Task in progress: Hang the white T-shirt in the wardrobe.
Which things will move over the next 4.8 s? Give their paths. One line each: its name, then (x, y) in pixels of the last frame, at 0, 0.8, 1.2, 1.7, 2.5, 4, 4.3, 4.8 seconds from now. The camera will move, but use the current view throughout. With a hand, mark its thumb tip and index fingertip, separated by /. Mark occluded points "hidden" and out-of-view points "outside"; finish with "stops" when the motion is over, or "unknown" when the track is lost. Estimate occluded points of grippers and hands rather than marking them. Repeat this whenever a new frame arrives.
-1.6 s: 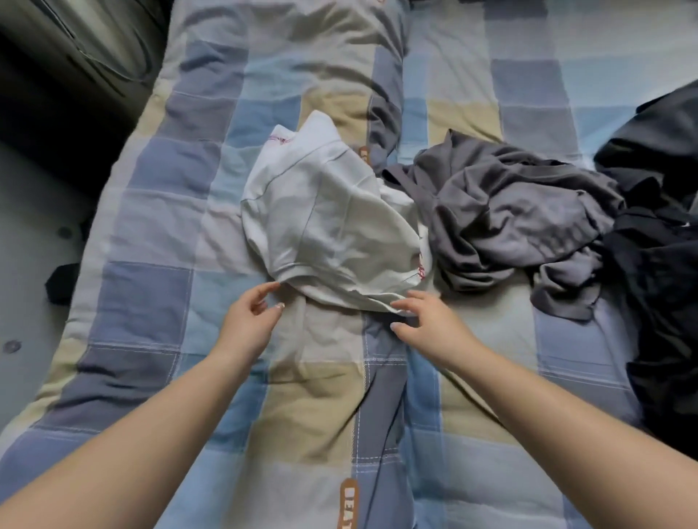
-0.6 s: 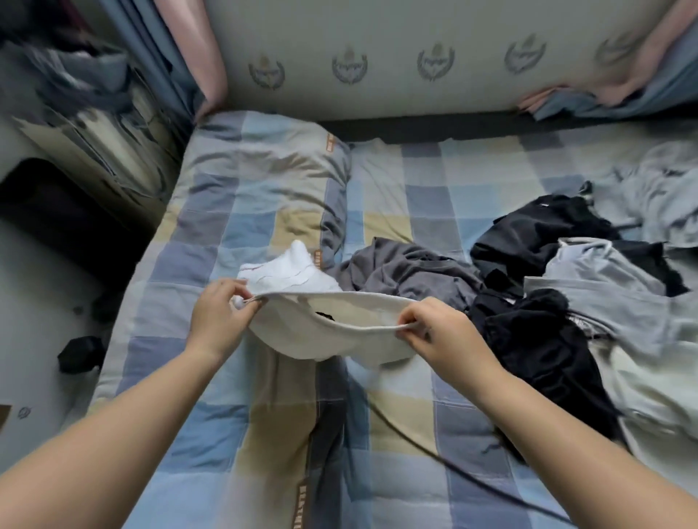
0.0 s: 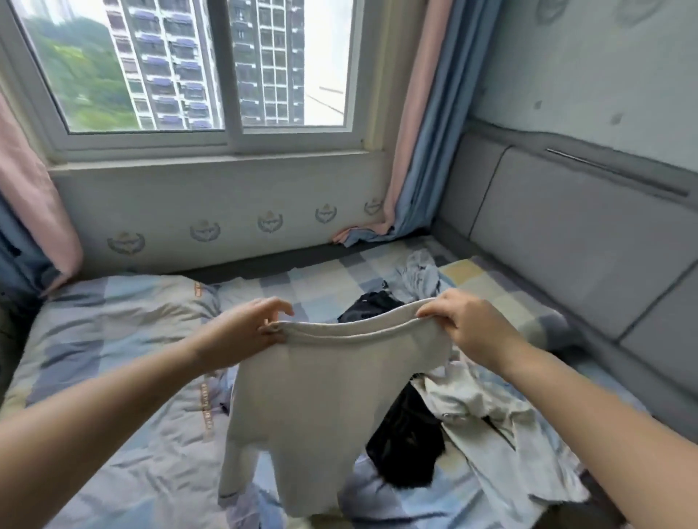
white T-shirt: (327, 404) outside hidden hidden hidden hidden hidden hidden
left hand: (286, 336)/(296, 317) outside unknown

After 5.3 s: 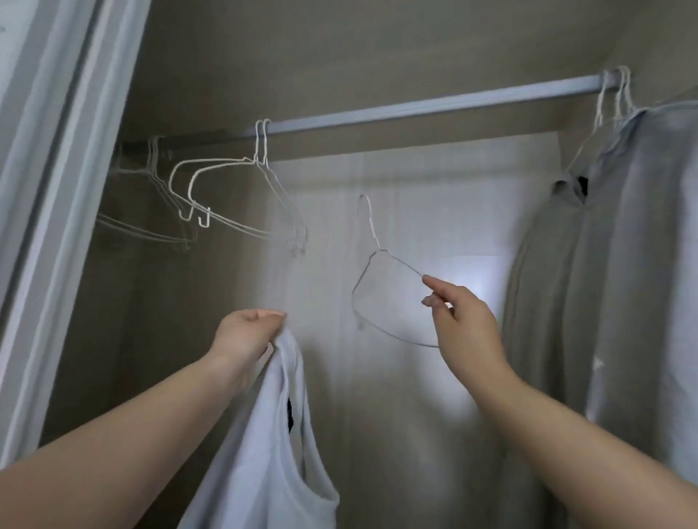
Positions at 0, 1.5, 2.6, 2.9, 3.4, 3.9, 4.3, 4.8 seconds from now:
white T-shirt: (267, 453) outside outside outside outside outside outside outside
white wire hanger: (395, 297) (326, 402) (297, 419) (293, 427) (273, 439) (316, 461) (350, 444) (362, 407)
left hand: (278, 320)/(285, 322) (209, 401)/(217, 397) (275, 362)/(272, 366) (275, 354)/(271, 380) (236, 360)/(244, 372) (321, 402)/(298, 418) (355, 375)/(324, 398) (318, 376)/(293, 362)
right hand: (441, 298)/(422, 274) (417, 365)/(402, 357) (385, 405)/(359, 386) (348, 463)/(330, 434) outside (383, 457)/(383, 448) (392, 429)/(383, 412) (420, 423)/(420, 395)

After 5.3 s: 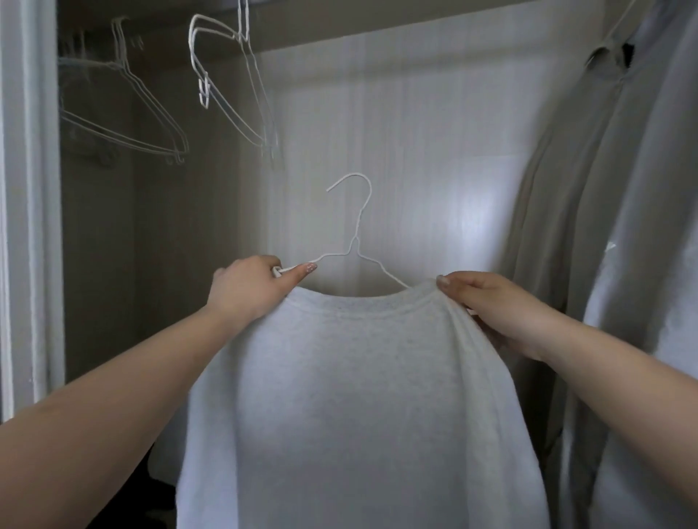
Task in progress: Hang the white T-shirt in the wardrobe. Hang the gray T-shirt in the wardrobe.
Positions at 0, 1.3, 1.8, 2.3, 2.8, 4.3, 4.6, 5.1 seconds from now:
white T-shirt: (354, 409) (551, 198) (663, 130) (652, 169) (638, 219) hidden hidden hidden
white wire hanger: (354, 284) (549, 17) outside outside outside hidden hidden hidden
left hand: (308, 260)/(268, 288) (579, 89)/(567, 84) outside outside (497, 182)/(514, 187) unknown
right hand: (433, 280)/(419, 295) (623, 29)/(607, 39) outside outside (520, 78)/(491, 66) unknown

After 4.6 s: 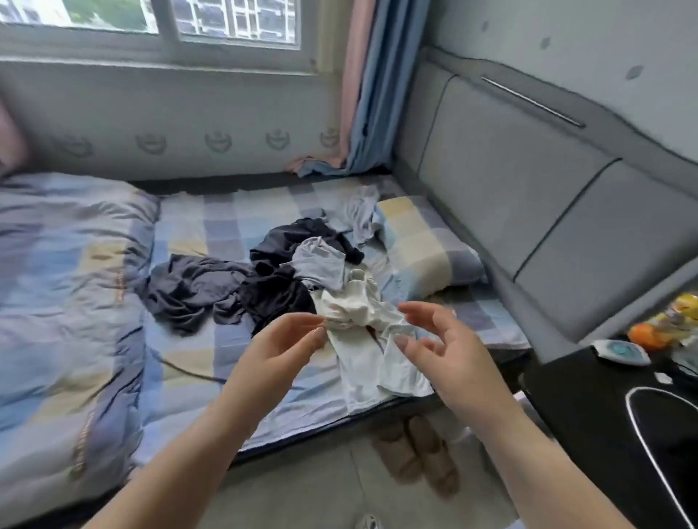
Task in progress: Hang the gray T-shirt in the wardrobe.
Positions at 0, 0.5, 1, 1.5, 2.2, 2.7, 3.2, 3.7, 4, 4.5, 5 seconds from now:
gray printed T-shirt: (194, 289) (194, 289) (194, 289) (194, 289) (189, 289) (172, 293) (130, 289) (67, 257) (77, 247) (162, 282) outside
left hand: (323, 328)/(329, 320) (228, 261)/(232, 263) (167, 263)/(171, 263) (153, 284)/(156, 286) (171, 305)/(179, 295) (163, 290)/(166, 289) (126, 255)/(128, 250) (21, 142)/(34, 142) outside (80, 131)/(31, 121) unknown
right hand: (393, 338)/(394, 309) (278, 244)/(272, 226) (212, 242)/(207, 232) (182, 282)/(182, 275) (169, 292)/(183, 288) (138, 312)/(144, 305) (136, 257)/(137, 256) (45, 210)/(53, 189) (104, 241)/(116, 236) (236, 231)/(267, 229) unknown

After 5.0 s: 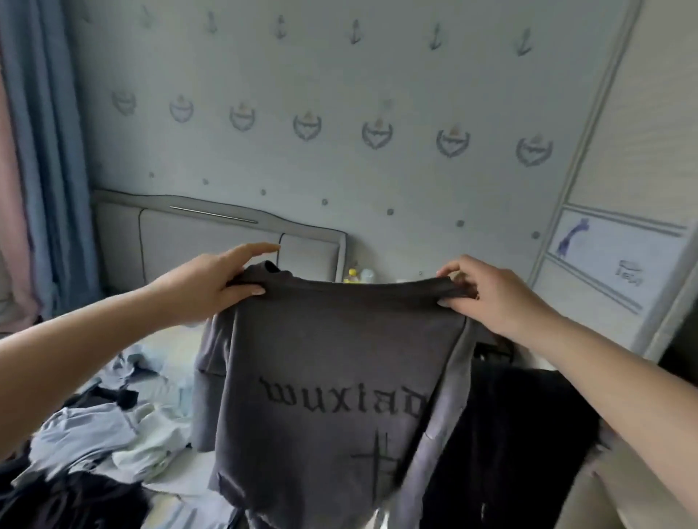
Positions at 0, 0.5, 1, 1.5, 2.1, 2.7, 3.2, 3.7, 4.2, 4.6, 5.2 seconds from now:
gray printed T-shirt: (338, 398) (599, 439) outside outside outside outside outside outside outside outside outside
left hand: (266, 287)/(286, 249) (491, 309)/(492, 301) (667, 272)/(635, 267) outside outside outside outside outside outside outside outside
right hand: (437, 307)/(434, 284) outside outside outside outside outside outside outside outside outside outside

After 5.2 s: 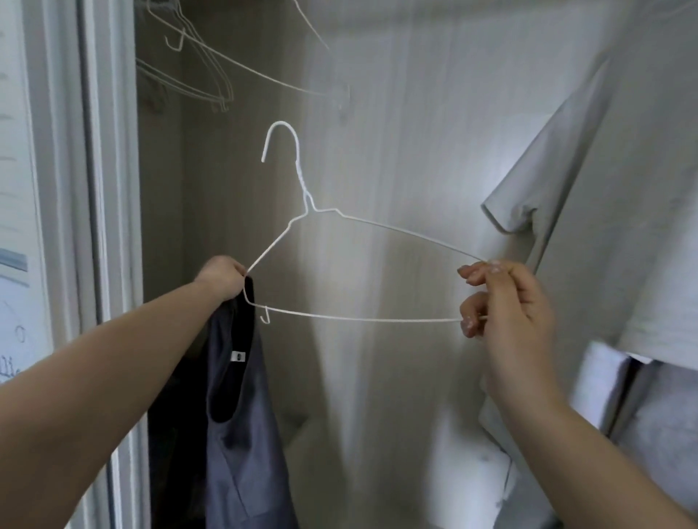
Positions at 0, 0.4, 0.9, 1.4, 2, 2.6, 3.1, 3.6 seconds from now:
gray printed T-shirt: (242, 425) (258, 419) (322, 418) (314, 417) (311, 425) (357, 438) (362, 400) (365, 388)
white wire hanger: (349, 267) (356, 278) (360, 309) (377, 311) (322, 309) (356, 315) (386, 284) (373, 267)
left hand: (242, 280)/(252, 278) (258, 278)/(282, 269) (341, 262)/(344, 263) (356, 244)/(331, 269) (290, 243)/(276, 263) (362, 262)/(334, 279) (309, 257)/(280, 270) (317, 241)/(291, 256)
right hand: (493, 266)/(471, 281) (482, 281)/(467, 298) (469, 311)/(450, 329) (376, 397)/(381, 393) (383, 409)/(397, 411) (395, 354)/(402, 354) (442, 328)/(465, 333) (455, 331)/(430, 311)

